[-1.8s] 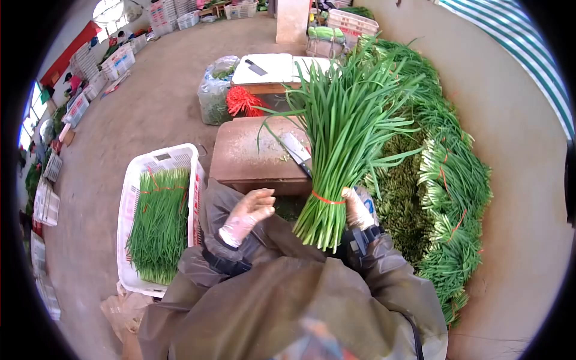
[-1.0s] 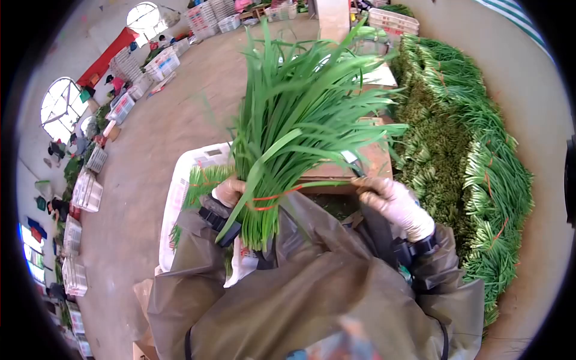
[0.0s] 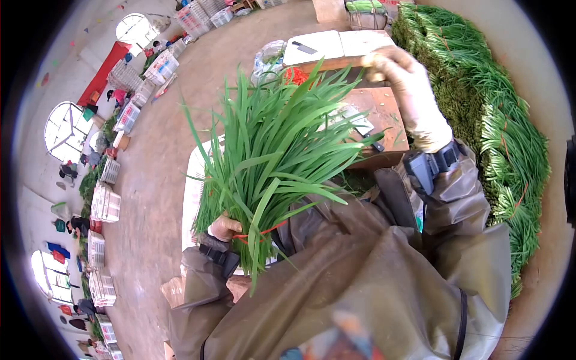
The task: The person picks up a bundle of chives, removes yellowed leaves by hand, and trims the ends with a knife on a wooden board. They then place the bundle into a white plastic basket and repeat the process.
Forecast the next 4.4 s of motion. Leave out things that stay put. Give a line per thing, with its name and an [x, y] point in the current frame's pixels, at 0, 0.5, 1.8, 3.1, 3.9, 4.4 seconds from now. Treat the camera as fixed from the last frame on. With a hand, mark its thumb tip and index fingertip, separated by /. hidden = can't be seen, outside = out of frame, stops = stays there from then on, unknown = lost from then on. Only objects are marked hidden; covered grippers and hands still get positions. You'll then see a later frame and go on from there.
chive bundle with red tie: [265, 171] [270, 179] [292, 188] [305, 186] [280, 171] [339, 150]
left hand: [238, 224]/[249, 204] [248, 227]/[257, 207] [261, 227]/[271, 211] [275, 228]/[284, 203] [272, 197]/[277, 180] [289, 173]/[300, 173]
right hand: [369, 66]/[362, 65] [344, 126]/[345, 109] [363, 122]/[361, 116] [399, 138]/[396, 131] [350, 196]/[347, 207] [360, 152]/[347, 156]

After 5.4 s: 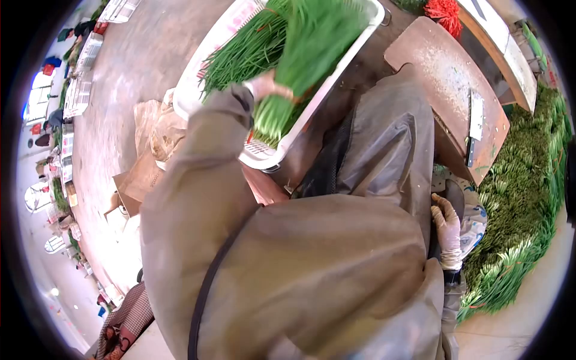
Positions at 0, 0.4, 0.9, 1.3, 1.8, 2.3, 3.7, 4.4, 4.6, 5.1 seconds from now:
chive bundle with red tie: [306, 56] [305, 77] [345, 50] [505, 131] [490, 142] [487, 136] [287, 87] hidden hidden hidden
chive bundle with red tie: hidden hidden hidden hidden hidden hidden hidden [384, 347] [361, 325] [367, 330]
left hand: [293, 95]/[291, 70] [289, 113]/[282, 93] [343, 93]/[340, 64] [275, 111]/[268, 106] [250, 102]/[248, 103] [327, 134]/[329, 112] [330, 114]/[336, 116] [377, 132]/[373, 123] [368, 116]/[361, 109] [377, 45]/[371, 55]
right hand: [434, 205]/[435, 194] [433, 191]/[435, 180] [374, 46]/[344, 58] [496, 168]/[476, 156] [488, 227]/[476, 217] [489, 211]/[478, 199] [467, 212]/[469, 199] [400, 328]/[400, 326] [350, 310]/[340, 310] [355, 308]/[354, 306]

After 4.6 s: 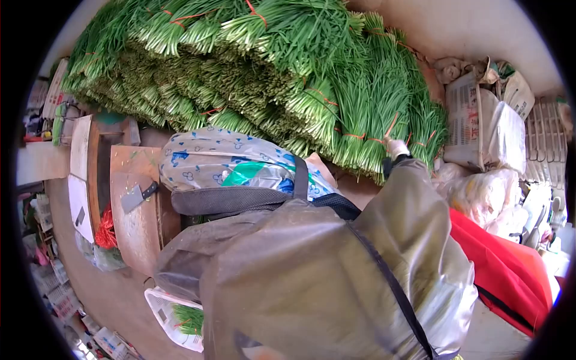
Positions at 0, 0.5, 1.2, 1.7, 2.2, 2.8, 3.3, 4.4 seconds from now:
chive bundle with red tie: [392, 106] [390, 103] [107, 268] [103, 323] [140, 291] stops
cleaver with black handle: [137, 196] [137, 196] [137, 196] [137, 196] [135, 199] [128, 224] [134, 227] [126, 213]
left hand: [198, 283]/[200, 282] [165, 311]/[171, 305] [148, 248]/[109, 237] [105, 302]/[93, 302] [149, 253]/[133, 251] [144, 241]/[134, 242] stops
right hand: [381, 134]/[389, 142] [370, 140]/[372, 137] [127, 194]/[136, 213] [130, 207]/[129, 194] [145, 196]/[135, 193] [133, 223]/[135, 218] [139, 227]/[143, 221] [134, 210]/[133, 205]

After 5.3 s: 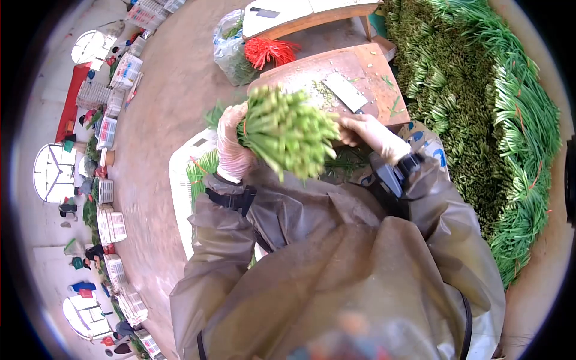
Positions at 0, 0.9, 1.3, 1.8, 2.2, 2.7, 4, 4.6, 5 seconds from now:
chive bundle with red tie: [275, 129] [226, 194] [171, 231] [278, 179] [379, 141] [371, 150] [329, 165] [312, 153] [281, 163]
left hand: [267, 133]/[244, 103] [218, 217]/[242, 171] [189, 232]/[208, 190] [238, 191]/[255, 165] [248, 237]/[257, 218] [324, 221]/[324, 208] [291, 168]/[303, 151] [267, 147]/[291, 133] [261, 163]/[300, 154]
right hand: [344, 117]/[338, 125] [258, 202]/[260, 150] [356, 223]/[344, 221] [301, 237]/[286, 203] [423, 158]/[386, 159] [426, 196]/[388, 181] [369, 183]/[368, 146] [337, 221]/[333, 175] [317, 210]/[314, 168]

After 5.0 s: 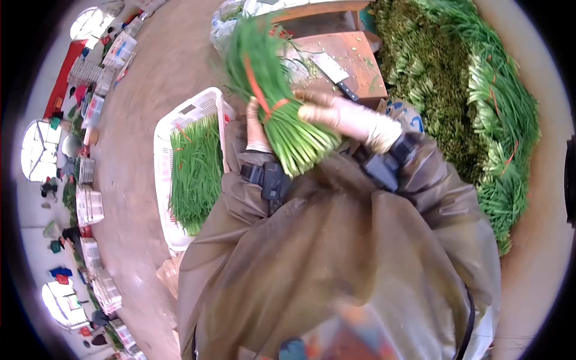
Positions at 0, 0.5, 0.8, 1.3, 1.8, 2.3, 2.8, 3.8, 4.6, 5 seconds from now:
chive bundle with red tie: [270, 90] [227, 106] [228, 101] [218, 98] [216, 109] [197, 111] [176, 130] [248, 90] [301, 85] [289, 85]
left hand: [251, 95]/[286, 93] [202, 115]/[230, 90] [206, 107]/[233, 84] [202, 98]/[228, 79] [198, 117]/[205, 96] [197, 119]/[213, 93] [184, 128]/[202, 100] [240, 107]/[257, 94] [264, 96]/[277, 86] [272, 94]/[278, 85]
right hand: [299, 111]/[297, 96] [315, 96]/[304, 93] [287, 98]/[291, 94] [313, 115]/[321, 111] [274, 123]/[269, 96] [276, 138]/[273, 137] [313, 144]/[313, 132] [279, 126]/[274, 107] [323, 67]/[326, 53] [342, 75]/[336, 79]

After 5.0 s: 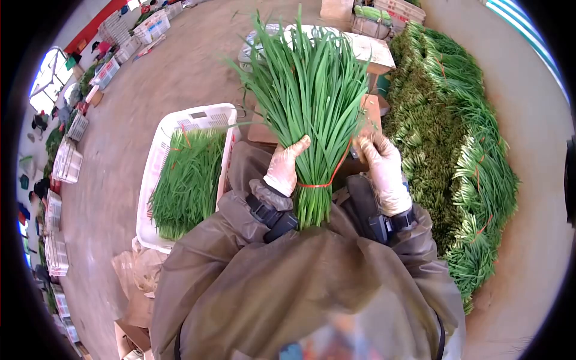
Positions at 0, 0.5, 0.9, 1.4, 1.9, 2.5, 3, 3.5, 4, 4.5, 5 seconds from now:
chive bundle with red tie: [313, 130] [322, 136] [311, 132] [302, 150] [241, 139] [190, 190] [185, 184] [206, 187] stops
chive bundle with red tie: [489, 227] [489, 227] [489, 227] [489, 227] [489, 227] [489, 227] [489, 227] [489, 227] [487, 245] [496, 230] [472, 157]
left hand: [303, 135]/[307, 128] [318, 147]/[318, 136] [299, 140]/[303, 131] [295, 158]/[292, 155] [240, 162]/[254, 154] [190, 225]/[191, 213] [196, 218]/[193, 210] [208, 219]/[207, 216] [190, 182]/[189, 188] [196, 163]/[196, 164] [424, 200]/[432, 130]
right hand: [363, 137]/[356, 139] [367, 97]/[364, 97] [361, 106]/[355, 109] [318, 170]/[317, 159] [318, 153]/[317, 145] [322, 196]/[320, 188] [318, 197]/[317, 188] [333, 187]/[334, 178] [472, 243]/[484, 242] [473, 229]/[478, 221] [489, 147]/[501, 128]

